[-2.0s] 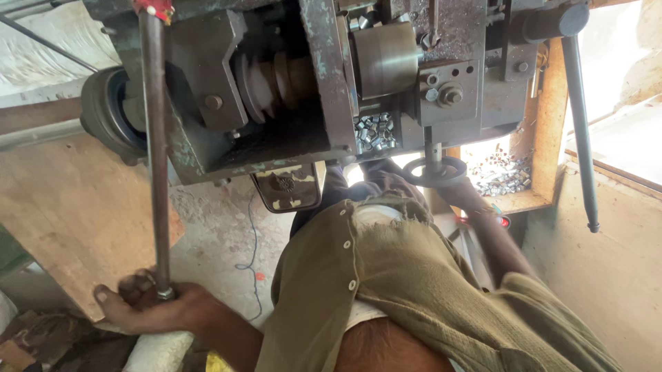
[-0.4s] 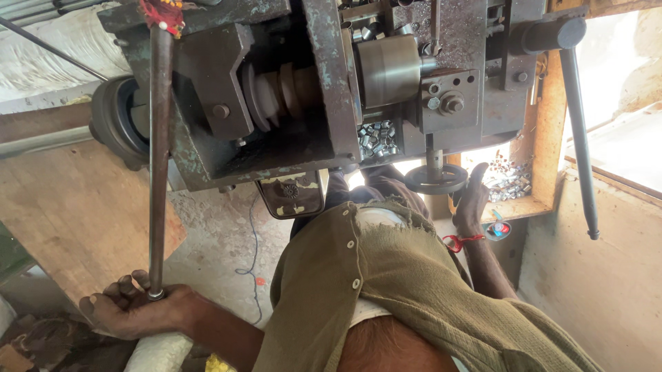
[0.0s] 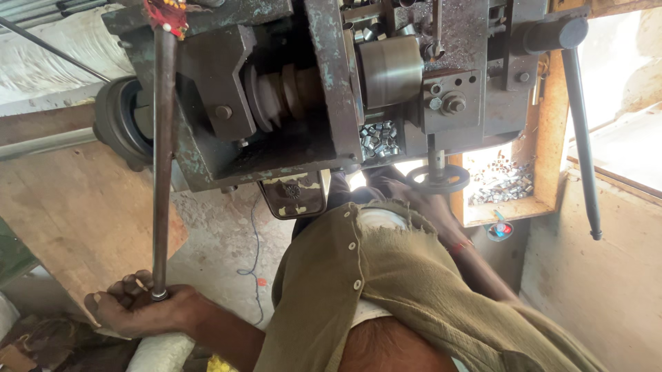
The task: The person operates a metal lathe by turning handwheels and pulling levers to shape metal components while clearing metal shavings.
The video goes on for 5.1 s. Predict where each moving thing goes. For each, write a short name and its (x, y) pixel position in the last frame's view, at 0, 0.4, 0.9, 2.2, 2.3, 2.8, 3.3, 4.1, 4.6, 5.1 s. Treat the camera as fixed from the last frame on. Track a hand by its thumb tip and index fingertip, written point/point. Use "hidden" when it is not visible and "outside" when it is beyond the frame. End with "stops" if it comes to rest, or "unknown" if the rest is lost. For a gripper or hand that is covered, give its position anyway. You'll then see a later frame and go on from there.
left hand: (97, 301)/(95, 289) (94, 300)/(100, 291) (93, 305)/(99, 294) (96, 306)/(94, 295) (90, 305)/(92, 294) (87, 304)/(82, 294) (107, 308)/(114, 292) (95, 304)/(78, 295) stops
right hand: (412, 182)/(414, 191) (424, 202)/(416, 207) (419, 198)/(410, 179) (487, 170)/(462, 199) (487, 169)/(462, 199) (429, 179)/(425, 177) (430, 184)/(425, 181) (477, 181)/(451, 178) (489, 173)/(459, 197) (429, 194)/(423, 196)

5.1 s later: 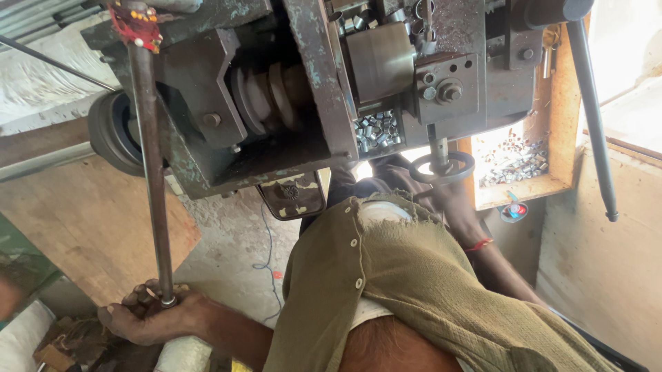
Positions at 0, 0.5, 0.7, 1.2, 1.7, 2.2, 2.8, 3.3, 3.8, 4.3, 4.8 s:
left hand: (112, 312)/(99, 303) (105, 313)/(99, 301) (115, 311)/(117, 299) (101, 315)/(92, 304) (102, 309)/(95, 300) (109, 307)/(99, 299) (114, 305)/(109, 297) (101, 314)/(114, 299) (107, 312)/(101, 299) stops
right hand: (436, 181)/(430, 183) (417, 187)/(405, 185) (434, 170)/(425, 169) (425, 174)/(427, 160) (488, 155)/(460, 182) (496, 148)/(470, 177) (459, 182)/(446, 182) (410, 174)/(414, 174) (417, 195)/(424, 192) (491, 155)/(464, 183) (437, 178)/(432, 188)

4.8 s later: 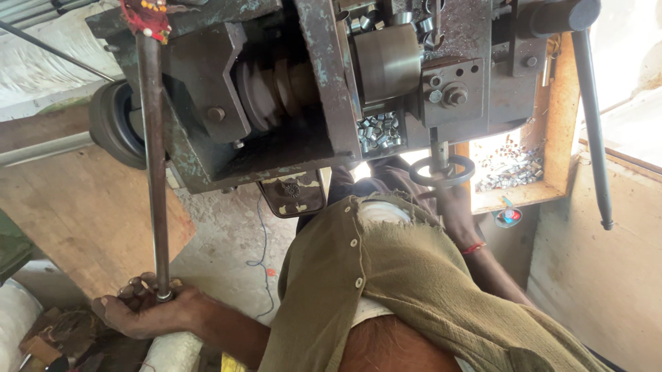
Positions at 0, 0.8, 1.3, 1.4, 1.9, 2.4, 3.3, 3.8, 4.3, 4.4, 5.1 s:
left hand: (101, 304)/(95, 292) (105, 319)/(115, 298) (102, 310)/(97, 298) (100, 311)/(94, 297) (105, 310)/(102, 296) (102, 307)/(95, 295) (93, 316)/(110, 299) (104, 308)/(97, 296) (101, 307)/(94, 294) (102, 306)/(94, 295) (102, 306)/(107, 291)
right hand: (436, 180)/(431, 190) (430, 169)/(430, 163) (414, 195)/(415, 186) (426, 201)/(438, 199) (495, 161)/(467, 190) (451, 179)/(440, 182) (409, 178)/(412, 180) (426, 194)/(430, 193) (492, 160)/(463, 186) (494, 159)/(465, 186) (419, 170)/(418, 172)

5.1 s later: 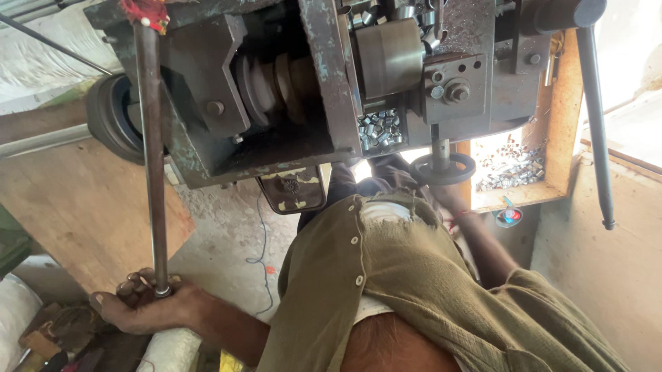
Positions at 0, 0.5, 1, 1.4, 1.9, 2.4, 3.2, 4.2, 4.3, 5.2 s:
left hand: (100, 300)/(105, 285) (106, 301)/(116, 285) (97, 300)/(84, 293) (97, 301)/(93, 291) (103, 300)/(95, 290) (104, 304)/(103, 292) (93, 304)/(99, 289) (95, 300)/(96, 287) (96, 299)/(95, 287) (99, 302)/(105, 290)
right hand: (419, 170)/(418, 172) (431, 169)/(428, 173) (436, 170)/(433, 164) (481, 164)/(453, 165) (495, 160)/(470, 189) (411, 177)/(410, 179) (409, 181)/(407, 178) (489, 161)/(461, 189) (489, 161)/(462, 188) (417, 191)/(416, 179)

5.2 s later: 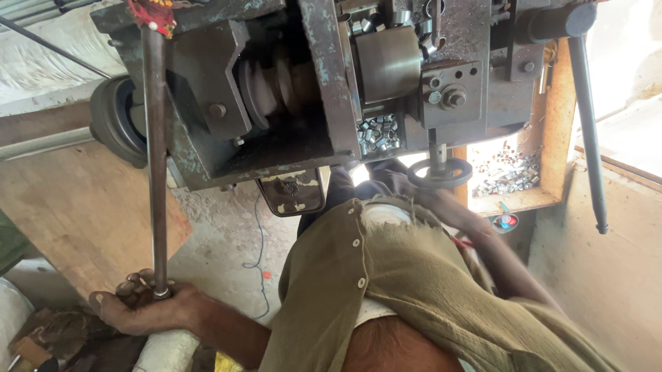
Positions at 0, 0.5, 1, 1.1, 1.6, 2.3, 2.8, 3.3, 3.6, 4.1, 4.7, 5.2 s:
left hand: (95, 300)/(101, 288) (91, 305)/(94, 289) (92, 301)/(88, 290) (91, 297)/(91, 285) (96, 297)/(89, 287) (95, 298)/(90, 288) (85, 304)/(102, 289) (90, 300)/(92, 288) (86, 299)/(93, 289) (91, 299)/(89, 287) (86, 301)/(78, 290) (97, 306)/(97, 288)
right hand: (416, 195)/(414, 183) (421, 198)/(420, 184) (459, 182)/(444, 189) (482, 172)/(452, 173) (492, 165)/(464, 189) (457, 177)/(452, 174) (423, 174)/(421, 169) (409, 196)/(408, 184) (477, 175)/(454, 171) (493, 169)/(461, 191) (409, 186)/(408, 185) (414, 179)/(411, 177)

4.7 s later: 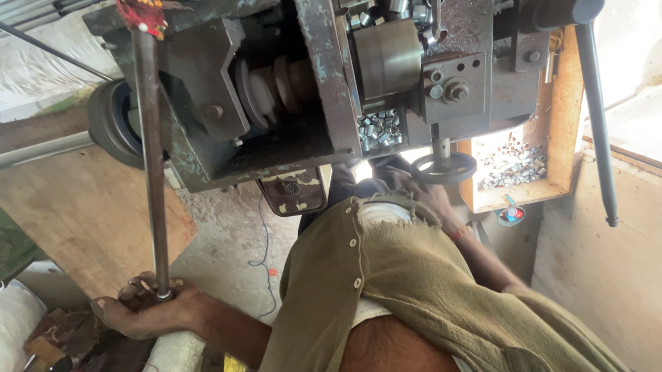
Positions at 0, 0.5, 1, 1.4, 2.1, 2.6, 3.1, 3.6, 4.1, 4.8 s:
left hand: (100, 306)/(93, 296) (110, 311)/(110, 294) (103, 307)/(115, 297) (106, 310)/(100, 302) (107, 308)/(101, 293) (105, 306)/(98, 297) (117, 304)/(120, 293) (99, 307)/(102, 294) (102, 312)/(96, 297) (103, 310)/(108, 296)
right hand: (415, 178)/(413, 177) (419, 171)/(416, 168) (451, 176)/(443, 178) (458, 172)/(440, 176) (498, 157)/(471, 188) (411, 170)/(410, 177) (432, 168)/(429, 165) (460, 169)/(455, 158) (488, 160)/(456, 161) (477, 167)/(460, 189)

